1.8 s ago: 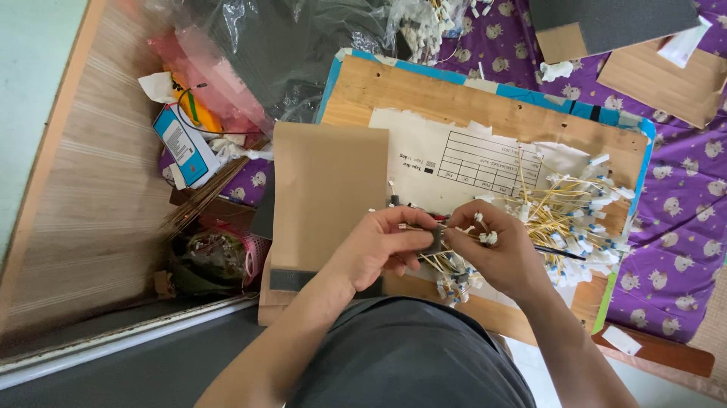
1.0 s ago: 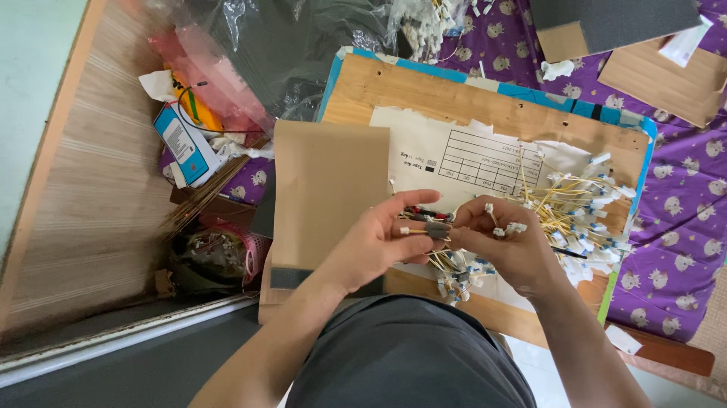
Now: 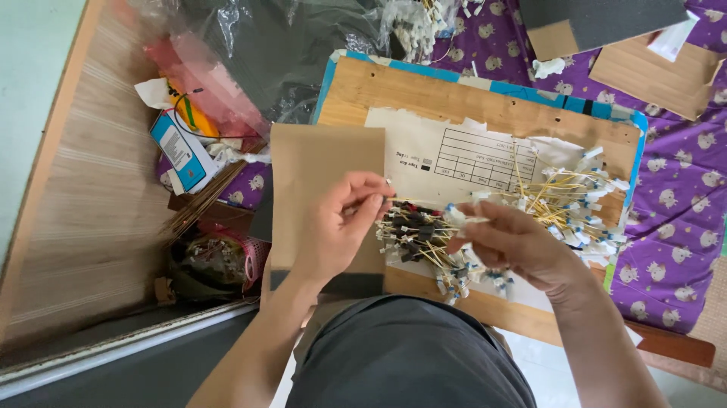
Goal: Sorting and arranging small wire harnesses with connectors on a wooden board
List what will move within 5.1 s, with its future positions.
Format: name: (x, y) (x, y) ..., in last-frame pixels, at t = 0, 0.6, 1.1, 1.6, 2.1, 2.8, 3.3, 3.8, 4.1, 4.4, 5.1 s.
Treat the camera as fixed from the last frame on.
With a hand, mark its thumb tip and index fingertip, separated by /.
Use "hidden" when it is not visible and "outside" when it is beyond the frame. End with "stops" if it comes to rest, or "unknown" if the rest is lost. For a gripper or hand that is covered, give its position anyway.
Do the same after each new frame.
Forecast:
bunch of yellow wires with white connectors: (468, 221) (478, 212) (459, 208) (458, 206) (456, 204) (458, 202) (458, 200) (459, 203) (473, 216) (488, 220) (486, 215)
yellow wire harness with gray foam: (381, 204) (424, 230) (416, 212) hidden hidden hidden hidden hidden hidden hidden hidden
gray foam strip: hidden hidden hidden hidden (359, 287) (417, 238) (419, 217) (422, 218) (424, 224) (424, 223) (415, 233)
left hand: (380, 202)/(386, 187) (432, 235)/(432, 222) (401, 204)/(401, 205) (378, 280)/(372, 260) (382, 305)/(371, 306) (406, 247)/(394, 230) (419, 223)/(409, 224) (411, 216)/(411, 226) (401, 200)/(433, 215) (427, 233)/(423, 203) (429, 240)/(424, 218)
right hand: (471, 230)/(450, 215) (469, 231)/(446, 219) (433, 218)/(434, 209) (437, 224)/(439, 218) (442, 222)/(440, 215) (442, 222)/(436, 214) (439, 221)/(431, 213) (434, 214)/(437, 212) (440, 227)/(440, 227) (440, 226)/(441, 224) (460, 212)/(445, 219)

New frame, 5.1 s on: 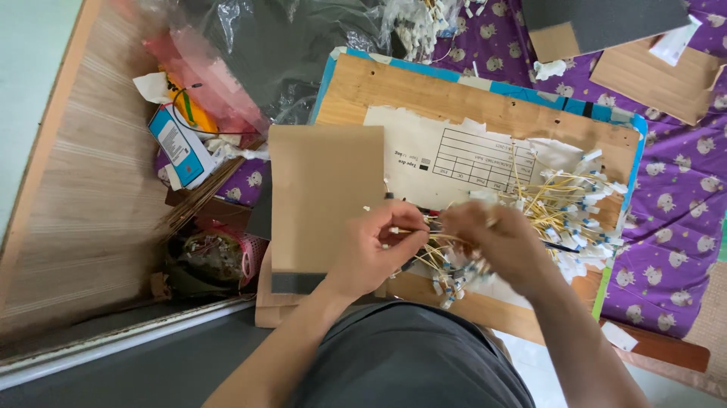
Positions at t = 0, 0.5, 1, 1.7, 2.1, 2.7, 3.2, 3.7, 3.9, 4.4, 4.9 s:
bunch of yellow wires with white connectors: (485, 215) (465, 212) (443, 219) (449, 209) (449, 208) (448, 206) (451, 207) (453, 206) (478, 209) (479, 220) (476, 212)
gray foam strip: (413, 232) (415, 223) (398, 217) hidden hidden hidden hidden hidden hidden hidden hidden
gray foam strip: hidden hidden hidden (332, 285) (328, 282) (400, 224) (415, 222) (417, 220) (421, 215) (423, 217) (429, 223)
left hand: (428, 240)/(422, 218) (448, 224)/(449, 207) (431, 217)/(438, 202) (370, 255)/(368, 250) (370, 296)/(366, 293) (396, 242)/(386, 225) (417, 228)/(408, 229) (412, 211)/(404, 235) (396, 200)/(427, 222) (417, 221)/(418, 204) (429, 245)/(408, 175)
right hand: (459, 212)/(443, 219) (443, 227)/(440, 246) (415, 239)/(432, 261) (425, 221)/(432, 215) (428, 221)/(432, 215) (428, 219)/(426, 211) (426, 217)/(425, 210) (434, 214)/(437, 209) (438, 220)/(437, 217) (439, 224)/(440, 219) (443, 228)/(442, 230)

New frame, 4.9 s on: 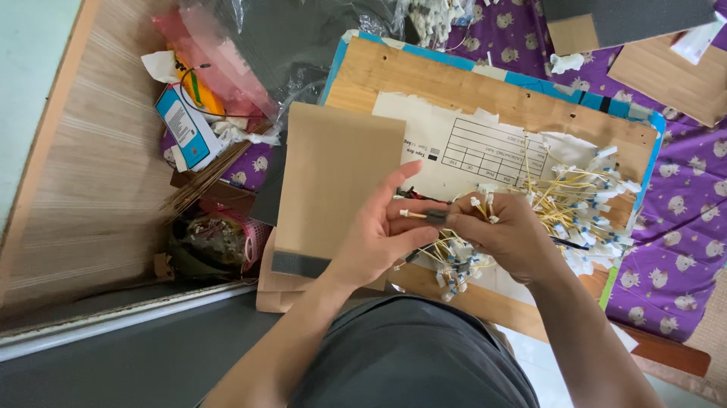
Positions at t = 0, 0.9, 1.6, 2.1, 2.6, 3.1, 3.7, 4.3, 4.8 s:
bunch of yellow wires with white connectors: (485, 207) (469, 207) (454, 207) (458, 204) (466, 197) (464, 199) (469, 207) (490, 209) (495, 202)
gray foam strip: hidden hidden hidden (334, 269) (417, 218) (424, 211) (425, 210) (430, 195) (437, 214)
left hand: (435, 238)/(418, 166) (447, 211)/(448, 193) (379, 215)/(377, 217) (363, 290)/(357, 287) (408, 227)/(399, 207) (419, 213)/(410, 217) (423, 208)/(416, 236) (413, 188)/(432, 198) (427, 207)/(438, 195)
right hand: (450, 222)/(449, 224) (452, 211)/(451, 232) (430, 212)/(442, 207) (435, 211)/(433, 202) (436, 209)/(439, 196) (437, 207)/(441, 199) (440, 210)/(442, 205) (444, 209)/(449, 205) (446, 204)/(447, 202)

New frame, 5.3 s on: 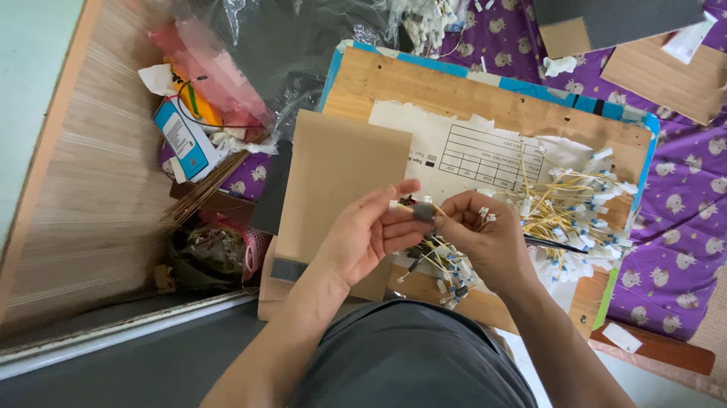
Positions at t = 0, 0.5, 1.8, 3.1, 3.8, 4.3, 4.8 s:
bunch of yellow wires with white connectors: (485, 216) (480, 215) (449, 208) (457, 210) (457, 211) (474, 218) (481, 221)
gray foam strip: (287, 269) (287, 269) (287, 269) (430, 227) (435, 221) (428, 208) (435, 209)
left hand: (394, 191)/(417, 185) (424, 232)/(429, 193) (395, 231)/(394, 221) (423, 227)/(416, 225) (432, 206)/(417, 216) (394, 184)/(435, 207) (409, 197)/(420, 187)
right hand: (435, 219)/(439, 216) (432, 220)/(435, 223) (426, 206)/(428, 202) (441, 217)/(436, 208) (443, 221)/(435, 209) (443, 221)/(444, 217) (446, 219)/(446, 211)

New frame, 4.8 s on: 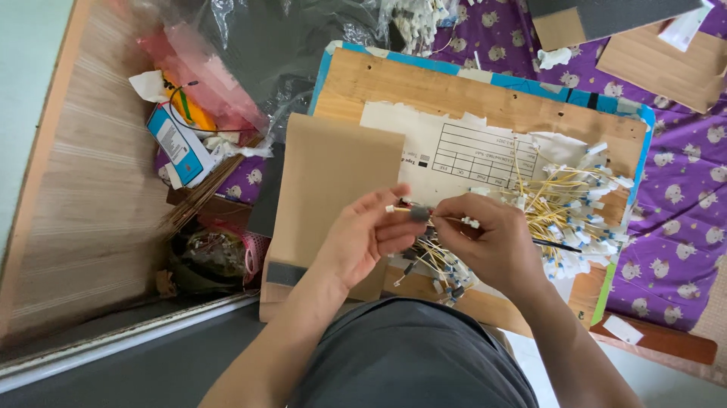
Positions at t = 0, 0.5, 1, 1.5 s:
bunch of yellow wires with white connectors: (469, 222) (475, 214) (457, 222) (444, 213)
gray foam strip: (419, 213) (412, 226) (412, 219) (412, 215)
left hand: (397, 200)/(409, 188) (421, 234)/(417, 199) (449, 226)/(451, 209) (385, 208)/(389, 203)
right hand: (434, 220)/(434, 213) (462, 206)/(447, 206) (445, 232)/(437, 230) (426, 216)/(424, 209)

